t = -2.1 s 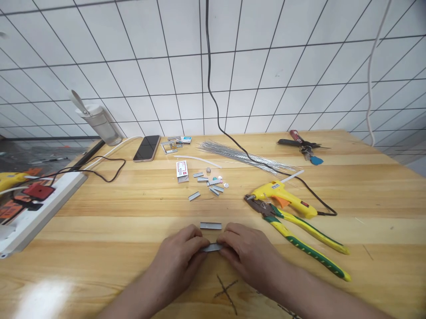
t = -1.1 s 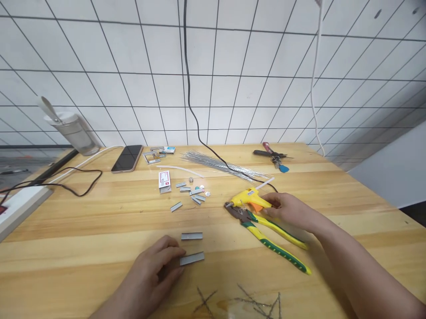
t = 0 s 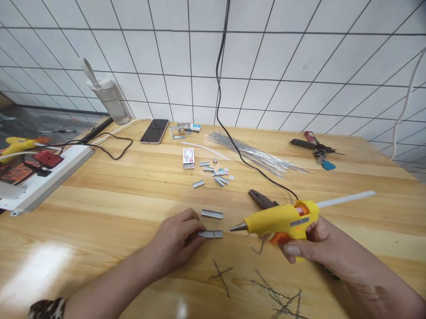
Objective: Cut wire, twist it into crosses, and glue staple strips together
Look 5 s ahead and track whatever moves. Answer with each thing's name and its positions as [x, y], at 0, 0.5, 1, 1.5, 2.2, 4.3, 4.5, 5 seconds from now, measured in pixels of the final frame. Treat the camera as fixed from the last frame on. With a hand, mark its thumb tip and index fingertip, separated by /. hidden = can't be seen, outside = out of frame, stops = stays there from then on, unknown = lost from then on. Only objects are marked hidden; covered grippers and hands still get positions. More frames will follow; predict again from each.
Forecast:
yellow hot glue gun: [286, 220] [265, 231] [261, 232] [261, 232] [261, 233] [285, 191] [281, 193] [284, 189]
right hand: [282, 244]/[276, 240] [260, 244]/[248, 230] [259, 246]/[247, 231] [260, 248]/[247, 232] [260, 249]/[248, 231] [289, 197]/[298, 209] [292, 202]/[297, 208] [295, 206]/[302, 210]

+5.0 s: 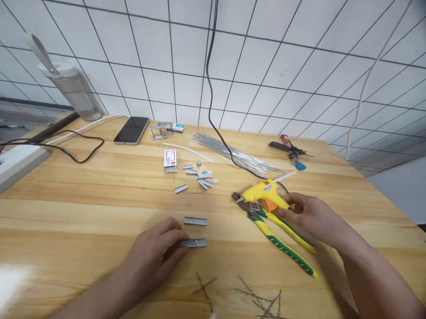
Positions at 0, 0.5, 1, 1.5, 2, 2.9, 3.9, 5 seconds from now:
yellow hot glue gun: [265, 191] [267, 178] [256, 175] [256, 175] [256, 175] [260, 171] [270, 177] [264, 176]
left hand: [179, 244]/[187, 245] [179, 244]/[187, 245] [184, 246]/[189, 244] [184, 246]/[189, 246] [184, 246]/[189, 246] [183, 245]/[190, 240] [182, 243]/[189, 242] [219, 151]/[218, 147]
right hand: [275, 208]/[280, 211] [269, 190]/[280, 186] [243, 238]/[235, 236] [207, 244]/[203, 245] [207, 243]/[204, 246] [273, 185]/[273, 185] [277, 188]/[280, 186] [275, 187]/[273, 184]

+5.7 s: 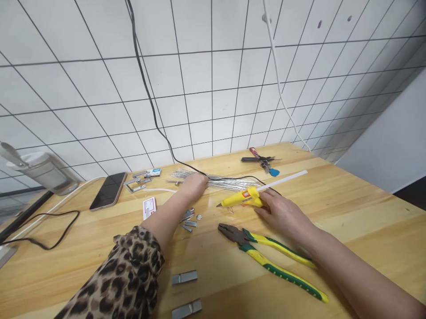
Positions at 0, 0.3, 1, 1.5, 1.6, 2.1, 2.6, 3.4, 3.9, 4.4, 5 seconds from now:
long staple strip with glued seam: [186, 309] [186, 309] [186, 309] [186, 309] [186, 309] [186, 309] [190, 313] [189, 314] [183, 309] [180, 311] [181, 299]
right hand: [258, 205]/[256, 204] [257, 204]/[255, 202] [258, 206]/[254, 198] [258, 250]/[250, 247] [240, 272]/[235, 279] [216, 306]/[207, 310] [215, 307]/[204, 305] [211, 306]/[206, 310] [205, 308]/[201, 309] [203, 305]/[199, 308] [201, 295]/[197, 297]

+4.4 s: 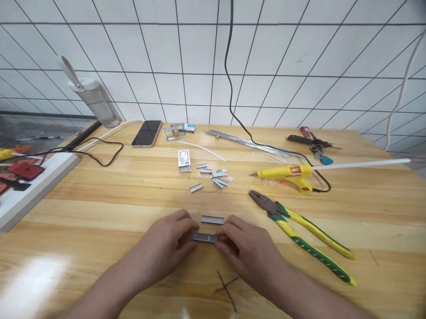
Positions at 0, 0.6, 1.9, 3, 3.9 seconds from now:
short staple strip: [196, 188] [196, 188] [196, 187] [202, 237] [210, 238]
left hand: [191, 240]/[198, 238] [192, 232]/[200, 234] [195, 189]/[193, 187] [204, 240]/[206, 241] [207, 243]/[210, 247]
right hand: [224, 241]/[220, 242] [223, 234]/[219, 234] [246, 203]/[242, 208] [209, 238]/[208, 236] [218, 239]/[212, 242]

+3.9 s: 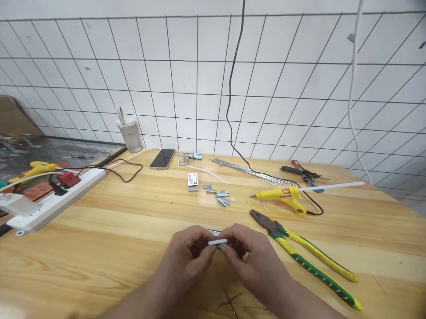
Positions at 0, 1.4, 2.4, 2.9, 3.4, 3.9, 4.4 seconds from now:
short staple strip: [217, 242] [217, 244] [214, 238] [220, 258] [219, 259] [223, 258] [224, 266]
small staple strip fragment: hidden hidden hidden [220, 245] [222, 255] [225, 246] [231, 214]
left hand: [215, 245]/[217, 251] [212, 248]/[218, 256] [221, 240]/[216, 246] [228, 259]/[222, 265] [232, 262]/[227, 268] [228, 253]/[222, 261] [230, 265]/[225, 271]
right hand: [224, 245]/[218, 249] [226, 246]/[220, 253] [220, 241]/[219, 243] [229, 249]/[225, 252] [228, 255]/[222, 259] [230, 244]/[227, 250] [238, 212]/[234, 218]

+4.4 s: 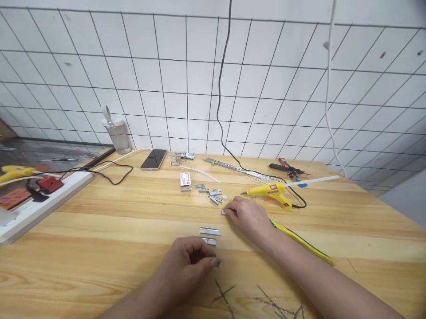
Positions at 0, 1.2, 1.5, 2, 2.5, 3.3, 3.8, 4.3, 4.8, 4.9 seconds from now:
short staple strip: [217, 262] [210, 260] [206, 262] [208, 264] [208, 262] stops
silver staple strip: [214, 201] [227, 260] [228, 260] [220, 261] stops
left hand: [222, 261]/[218, 267] [208, 262]/[208, 272] [202, 268]/[205, 266] [205, 267]/[207, 273] [205, 265]/[213, 266] [206, 264]/[217, 266] [208, 265]/[219, 263] [211, 263]/[220, 266] [212, 260]/[218, 268] [212, 261]/[217, 269]
right hand: [229, 210]/[226, 216] [235, 254]/[231, 264] [238, 267]/[232, 266] [231, 264]/[227, 268] [229, 265]/[224, 268] [230, 263]/[226, 268] [229, 262]/[224, 267] [229, 262]/[225, 269] [229, 263]/[222, 266] [230, 264]/[220, 259]

